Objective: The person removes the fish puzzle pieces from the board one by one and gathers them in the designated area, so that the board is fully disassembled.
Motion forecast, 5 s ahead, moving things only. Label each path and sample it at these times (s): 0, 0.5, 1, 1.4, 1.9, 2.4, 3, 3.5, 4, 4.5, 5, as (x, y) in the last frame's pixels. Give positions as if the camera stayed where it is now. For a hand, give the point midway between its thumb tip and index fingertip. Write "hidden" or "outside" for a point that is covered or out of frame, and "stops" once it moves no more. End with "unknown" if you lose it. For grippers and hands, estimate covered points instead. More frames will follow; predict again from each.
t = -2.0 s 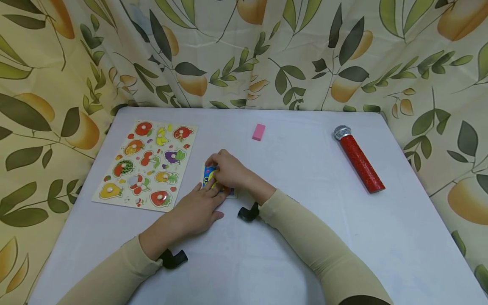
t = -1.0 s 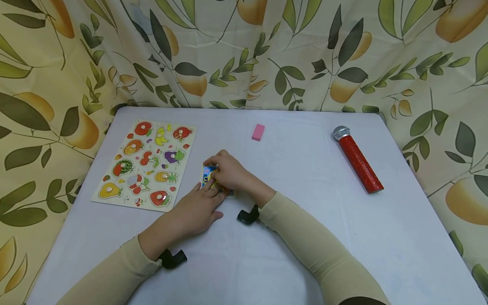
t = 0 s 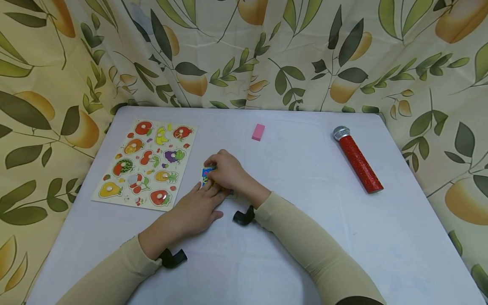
blue and yellow corner puzzle piece: (207, 171) (207, 170) (208, 169) (219, 164) (246, 157) (257, 156) stops
right hand: (215, 171) (215, 171) (216, 168) (227, 160) (254, 153) (265, 152) (264, 153) (264, 154) (265, 150) (250, 151) (226, 168)

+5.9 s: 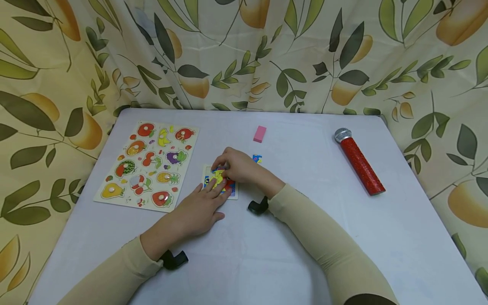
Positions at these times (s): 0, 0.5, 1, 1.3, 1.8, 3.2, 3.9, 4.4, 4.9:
yellow, blue and red edge puzzle piece: (219, 172) (219, 171) (219, 172) (219, 171) (226, 167) (276, 162) stops
right hand: (225, 173) (226, 170) (226, 170) (227, 168) (237, 163) (286, 159) stops

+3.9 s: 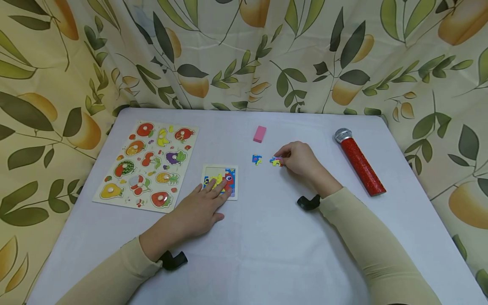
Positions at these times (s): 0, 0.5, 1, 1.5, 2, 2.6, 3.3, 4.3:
right hand: (287, 159) (285, 158) (284, 159) (285, 159) (273, 158) (237, 172) (236, 176) (235, 170)

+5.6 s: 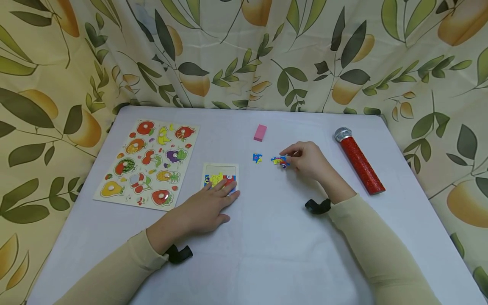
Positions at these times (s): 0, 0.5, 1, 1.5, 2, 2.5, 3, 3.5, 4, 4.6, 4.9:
blue and red corner puzzle piece: (285, 161) (299, 163) stops
right hand: (292, 158) (306, 160) (308, 160) (310, 160) (308, 159) (294, 159) (263, 170) (238, 175) stops

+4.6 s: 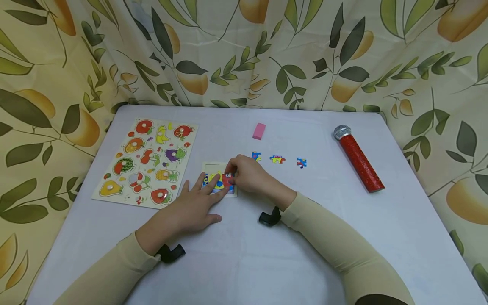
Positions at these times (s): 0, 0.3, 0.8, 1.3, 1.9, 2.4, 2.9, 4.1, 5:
red fish-eye puzzle piece: (228, 178) (228, 177) (227, 177) (229, 176) (252, 173) (283, 175) (298, 179) (301, 179) hidden
right hand: (236, 178) (236, 177) (235, 177) (237, 174) (260, 170) (290, 172) (305, 177) (309, 170) (268, 169)

